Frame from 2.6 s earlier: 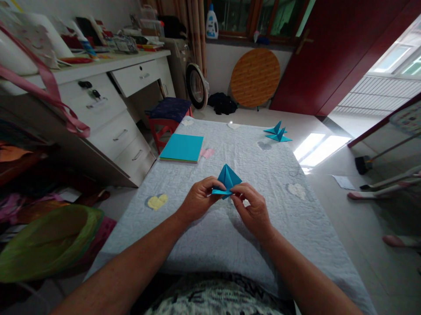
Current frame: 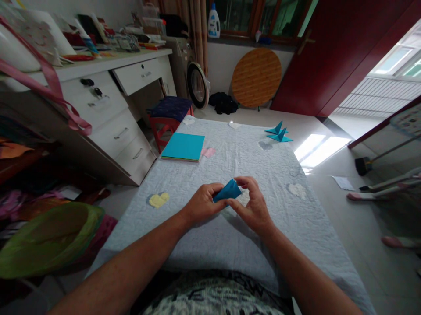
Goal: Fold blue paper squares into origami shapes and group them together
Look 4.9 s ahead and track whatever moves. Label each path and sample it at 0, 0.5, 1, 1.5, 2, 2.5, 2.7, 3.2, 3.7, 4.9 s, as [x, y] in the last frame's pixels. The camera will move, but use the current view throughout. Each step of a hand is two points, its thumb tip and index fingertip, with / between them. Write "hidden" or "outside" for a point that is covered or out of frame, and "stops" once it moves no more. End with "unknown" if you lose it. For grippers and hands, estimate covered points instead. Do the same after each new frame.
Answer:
left hand: [233, 201]/[230, 201] [236, 207]/[229, 211] [232, 199]/[231, 199] [226, 192]/[221, 173] [224, 192]/[218, 179] [223, 193]/[222, 177] [223, 193]/[224, 178] [222, 192]/[227, 181] [223, 193]/[230, 191] [221, 195]/[233, 193]
right hand: [230, 197]/[235, 189] [236, 192]/[238, 199] [241, 187]/[240, 181] [237, 192]/[236, 189] [238, 191]/[236, 188] [239, 192]/[237, 182] [239, 193]/[236, 184] [240, 193]/[235, 186] [242, 193]/[239, 186] [244, 186]/[238, 186]

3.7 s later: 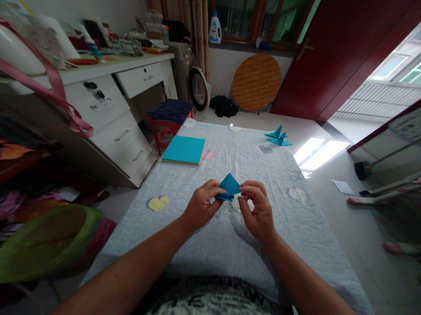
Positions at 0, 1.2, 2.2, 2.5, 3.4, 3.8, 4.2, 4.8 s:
blue folded origami paper: [228, 187] [230, 194] [230, 195] [229, 196] [227, 203] [227, 205] [227, 208] [231, 203]
left hand: [223, 197]/[230, 196] [222, 199]/[234, 197] [223, 200]/[233, 197] [222, 201]/[233, 197] [224, 203]/[230, 201] [227, 206]/[232, 198] [228, 209]/[233, 207] [235, 216]/[235, 218]
right hand: [242, 197]/[239, 191] [245, 191]/[239, 190] [239, 191]/[235, 193] [239, 191]/[234, 193] [233, 195]/[232, 198] [230, 200]/[234, 201] [229, 202]/[236, 203] [235, 195]/[239, 203]

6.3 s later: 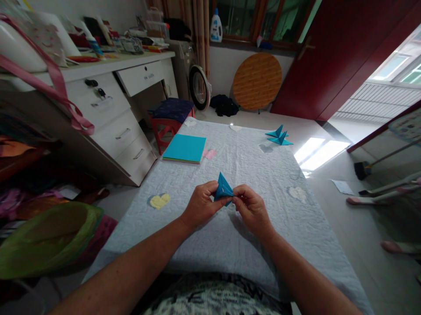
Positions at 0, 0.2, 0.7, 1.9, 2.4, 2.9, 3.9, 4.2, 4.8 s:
blue folded origami paper: [223, 188] [223, 188] [223, 193] [229, 192] [234, 186] [230, 185] [233, 194] [233, 194] [229, 196]
left hand: [232, 198]/[227, 200] [232, 198]/[225, 200] [229, 195]/[223, 194] [235, 195]/[232, 194] [237, 190]/[237, 194] [232, 189]/[234, 192] [238, 200]/[236, 204] [238, 199]/[236, 202] [221, 193]/[226, 196]
right hand: [233, 198]/[231, 200] [233, 198]/[232, 199] [229, 200]/[230, 196] [232, 193]/[233, 201] [233, 191]/[233, 197] [236, 189]/[239, 197] [241, 186]/[237, 191] [238, 187]/[241, 197] [238, 195]/[232, 195]

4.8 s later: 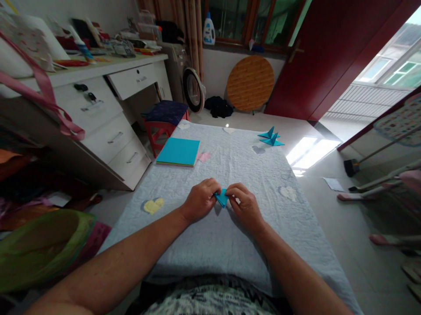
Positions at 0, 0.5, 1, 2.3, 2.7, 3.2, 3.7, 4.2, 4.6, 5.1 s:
left hand: [214, 195]/[219, 197] [216, 208]/[221, 202] [217, 195]/[213, 198] [217, 196]/[217, 194] [216, 203]/[215, 204] [213, 207]/[212, 211] [216, 190]/[215, 201] [220, 191]/[219, 192] [217, 197]/[220, 190] [214, 201]/[213, 204]
right hand: [231, 196]/[224, 197] [230, 204]/[220, 201] [227, 195]/[226, 193] [226, 198]/[220, 196] [230, 205]/[217, 200] [235, 198]/[228, 197] [226, 197]/[223, 195] [228, 203]/[218, 192] [225, 201]/[216, 201] [226, 197]/[222, 193]

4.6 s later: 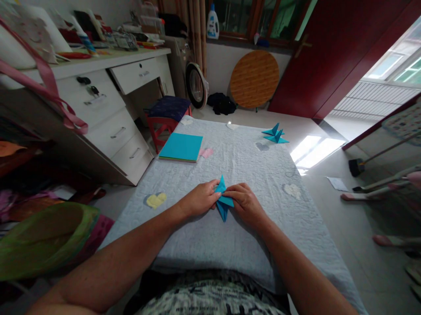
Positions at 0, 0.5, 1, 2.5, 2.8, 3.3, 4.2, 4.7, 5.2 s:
blue folded origami paper: [222, 199] [221, 200] [219, 198] [219, 198] [219, 198] [220, 198] [222, 196] [226, 183] [232, 185]
left hand: [220, 193]/[223, 186] [217, 197]/[215, 200] [215, 192]/[210, 195] [214, 195]/[212, 173] [213, 195]/[213, 174] [212, 195]/[214, 178] [221, 181]/[214, 187] [220, 180]/[219, 181] [226, 192]/[222, 173]
right hand: [228, 197]/[219, 197] [229, 193]/[225, 189] [225, 195]/[222, 195] [225, 205]/[216, 201] [231, 204]/[221, 201] [234, 196]/[229, 194] [235, 193]/[226, 191] [229, 201]/[233, 179] [230, 195]/[235, 182]

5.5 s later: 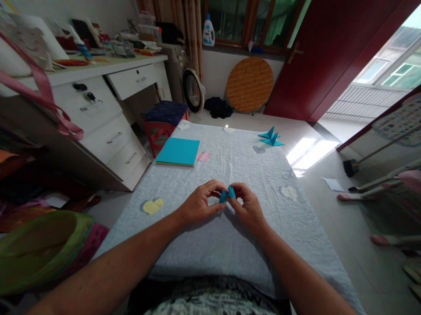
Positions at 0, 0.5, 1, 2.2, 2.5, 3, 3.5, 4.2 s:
blue folded origami paper: [227, 194] [228, 189] [232, 191] [222, 194] [220, 193] [223, 196] [224, 199] [229, 213]
left hand: [227, 206]/[229, 195] [228, 199]/[219, 197] [228, 202]/[227, 198] [230, 199]/[229, 189] [229, 197]/[225, 191] [229, 200]/[225, 195] [229, 195]/[229, 200] [236, 210]/[230, 216]
right hand: [229, 197]/[229, 190] [231, 195]/[233, 197] [231, 195]/[232, 198] [227, 196]/[226, 204] [226, 196]/[226, 203] [225, 196]/[228, 203] [228, 194]/[230, 202] [232, 191]/[236, 200]

